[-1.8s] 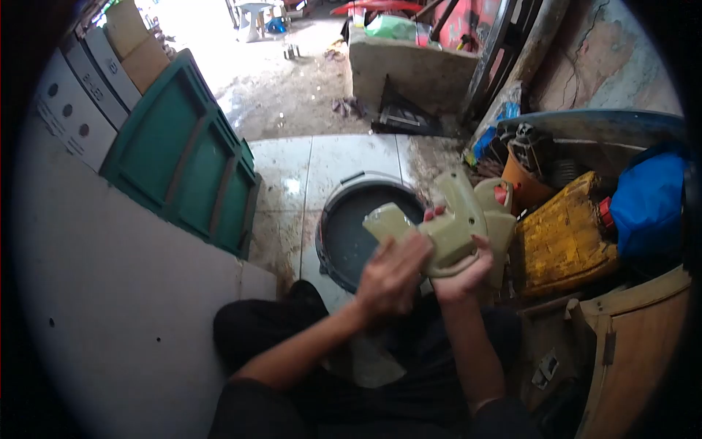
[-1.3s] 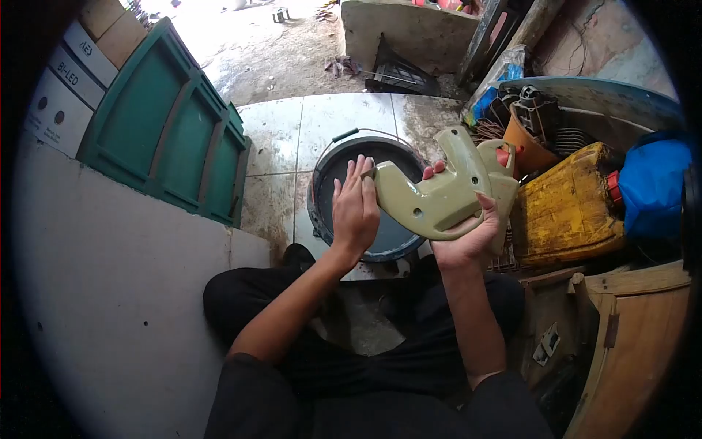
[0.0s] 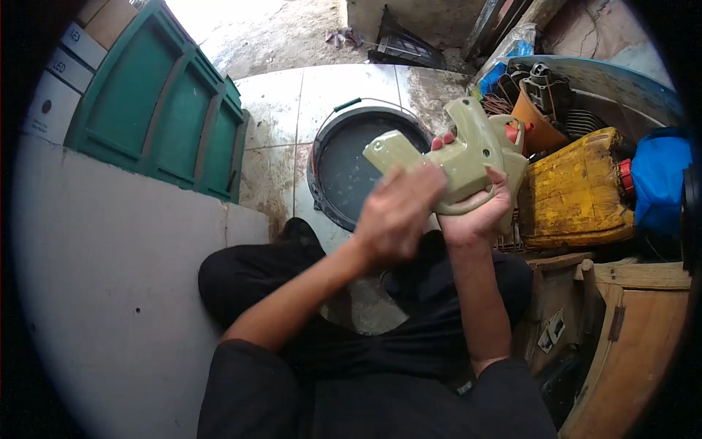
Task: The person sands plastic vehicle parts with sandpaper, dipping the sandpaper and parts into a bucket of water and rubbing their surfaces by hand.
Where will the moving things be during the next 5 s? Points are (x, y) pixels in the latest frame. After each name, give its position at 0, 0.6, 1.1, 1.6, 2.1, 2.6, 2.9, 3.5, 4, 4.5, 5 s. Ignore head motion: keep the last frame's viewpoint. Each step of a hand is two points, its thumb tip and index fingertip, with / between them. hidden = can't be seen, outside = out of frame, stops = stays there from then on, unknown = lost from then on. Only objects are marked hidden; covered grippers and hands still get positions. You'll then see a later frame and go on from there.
olive green U-shaped plastic cover: (458, 168) (452, 169) (457, 168) (454, 173) (462, 169) (464, 168) (466, 166) (474, 166) (472, 164) (472, 164) (466, 168)
small grey sandpaper piece: hidden hidden hidden (374, 140) (370, 139) (365, 138) (376, 121) (419, 161) (379, 120) (383, 136) (375, 121)
left hand: (420, 207)/(440, 177) (408, 191)/(415, 157) (420, 209)/(440, 176) (385, 164)/(384, 132) (419, 203)/(435, 176) (347, 131)/(361, 131) (367, 140)/(368, 121) (393, 198)/(427, 165) (406, 173)/(389, 122) (416, 189)/(395, 135) (406, 171)/(373, 119)
right hand: (491, 167)/(463, 131) (487, 165)/(459, 131) (491, 167)/(460, 132) (491, 167)/(460, 132) (492, 165)/(468, 135) (498, 162)/(469, 133) (504, 163)/(472, 130) (518, 167)/(486, 122) (518, 171)/(484, 122) (520, 176)/(485, 112) (510, 182)/(475, 115)

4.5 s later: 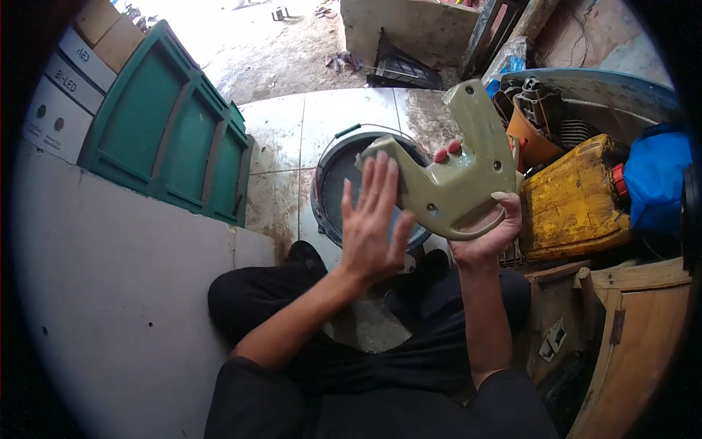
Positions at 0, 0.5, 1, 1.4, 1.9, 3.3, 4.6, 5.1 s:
olive green U-shaped plastic cover: (462, 187) (456, 191) (449, 191) (447, 191) (453, 185) (449, 185) (463, 182) (461, 188)
small grey sandpaper piece: (378, 165) (371, 150) (368, 141) (367, 149) hidden hidden hidden (354, 130)
left hand: (410, 212)/(390, 162) (402, 196)/(370, 148) (399, 192)/(376, 147) (400, 189)/(368, 148) (428, 229)/(400, 176) (422, 212)/(398, 162) (407, 208)/(387, 158) (406, 199)/(366, 140)
right hand: (507, 195)/(473, 135) (497, 201)/(464, 139) (480, 204)/(449, 143) (476, 200)/(446, 143) (484, 193)/(457, 141) (483, 183)/(450, 143) (507, 189)/(467, 139) (508, 200)/(472, 134)

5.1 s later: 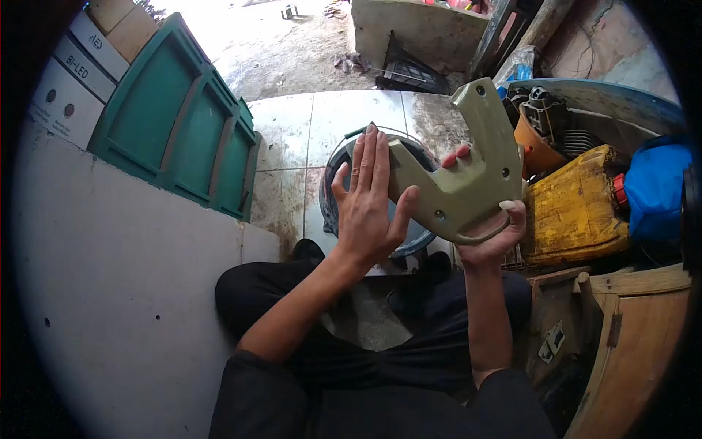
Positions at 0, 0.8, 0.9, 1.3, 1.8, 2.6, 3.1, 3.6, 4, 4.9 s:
small grey sandpaper piece: (372, 132) (381, 146) (382, 148) (418, 192) hidden hidden hidden (440, 216) (441, 212) (443, 204)
left hand: (419, 200)/(383, 142) (417, 201)/(386, 148) (417, 205)/(382, 151) (444, 254)/(437, 197) (434, 227)/(414, 175) (437, 233)/(416, 178) (434, 232)/(433, 182) (436, 266)/(453, 233) (423, 223)/(429, 186) (432, 253)/(452, 225)

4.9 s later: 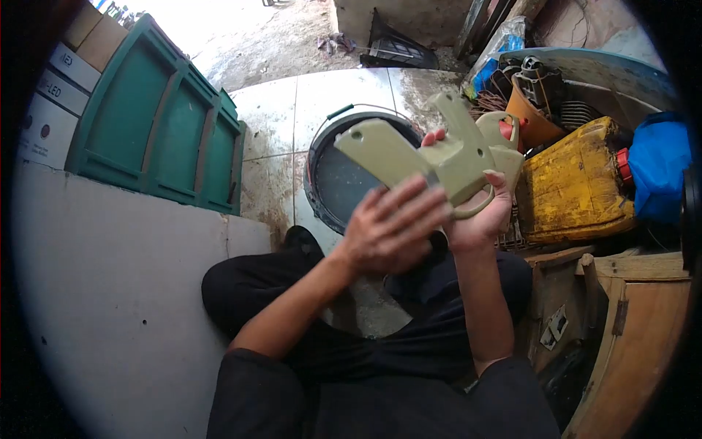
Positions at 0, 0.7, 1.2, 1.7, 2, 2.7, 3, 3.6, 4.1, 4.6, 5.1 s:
olive green U-shaped plastic cover: (453, 164) (455, 168) (457, 164) (455, 169) (453, 169) (460, 168) (459, 166) (470, 164) stops
small grey sandpaper piece: (429, 183) (378, 139) (375, 138) (372, 137) (375, 140) (380, 147) (383, 151) (414, 191) (424, 183) (378, 152) (371, 145)
left hand: (420, 237)/(440, 206) (396, 177)/(382, 133) (424, 238)/(434, 197) (409, 202)/(406, 160) (397, 183)/(384, 140) (424, 218)/(413, 166) (403, 188)/(381, 139) (413, 208)/(417, 170) (429, 226)/(431, 181) (382, 172)/(377, 139) (377, 163)/(370, 138)
right hand: (498, 172)/(456, 126) (504, 173)/(463, 125) (503, 172)/(463, 123) (503, 175)/(461, 127) (500, 175)/(460, 128) (505, 174)/(465, 127) (507, 173)/(467, 125) (516, 173)/(481, 123) stops

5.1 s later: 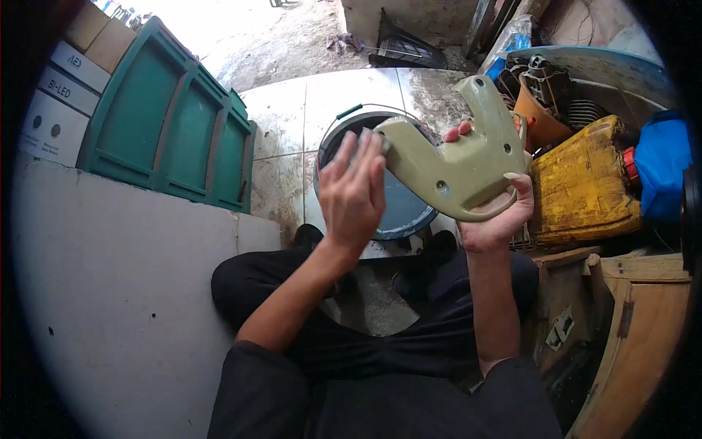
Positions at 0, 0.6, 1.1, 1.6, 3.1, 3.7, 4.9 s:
small grey sandpaper piece: (378, 144) (390, 163) (390, 166) (395, 170) (397, 166) (419, 187) (399, 181)
left hand: (384, 161)/(377, 137) (390, 181)/(386, 158) (391, 183)/(386, 158) (394, 187)/(392, 164) (399, 184)/(396, 156) (392, 196)/(411, 163) (376, 184)/(390, 158)

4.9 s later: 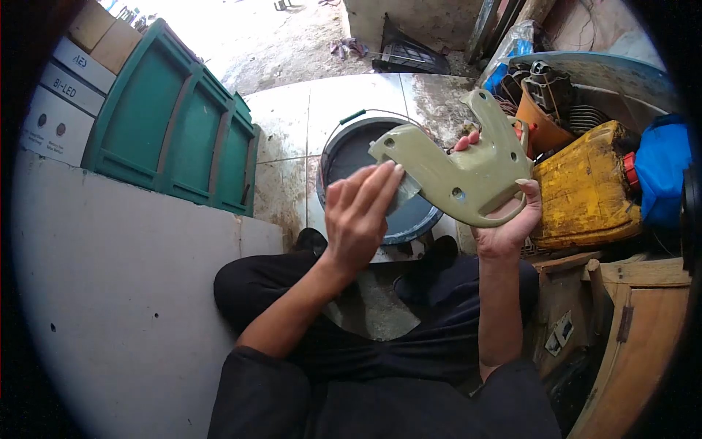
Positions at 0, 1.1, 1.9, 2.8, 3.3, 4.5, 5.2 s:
olive green U-shaped plastic cover: (483, 175) (472, 176) (458, 181) stops
small grey sandpaper piece: (401, 187) (420, 203) (381, 164) (406, 186) (389, 168) stops
left hand: (378, 190)/(393, 165) (402, 210)/(422, 189) (373, 185)/(382, 158) (389, 198)/(404, 172) (377, 187)/(391, 163) (371, 186)/(390, 156) (371, 185)/(389, 157)
right hand: (530, 183)/(492, 127) (515, 184)/(481, 124) (501, 186)/(466, 131) (493, 184)/(456, 136) (496, 182)/(459, 133) stops

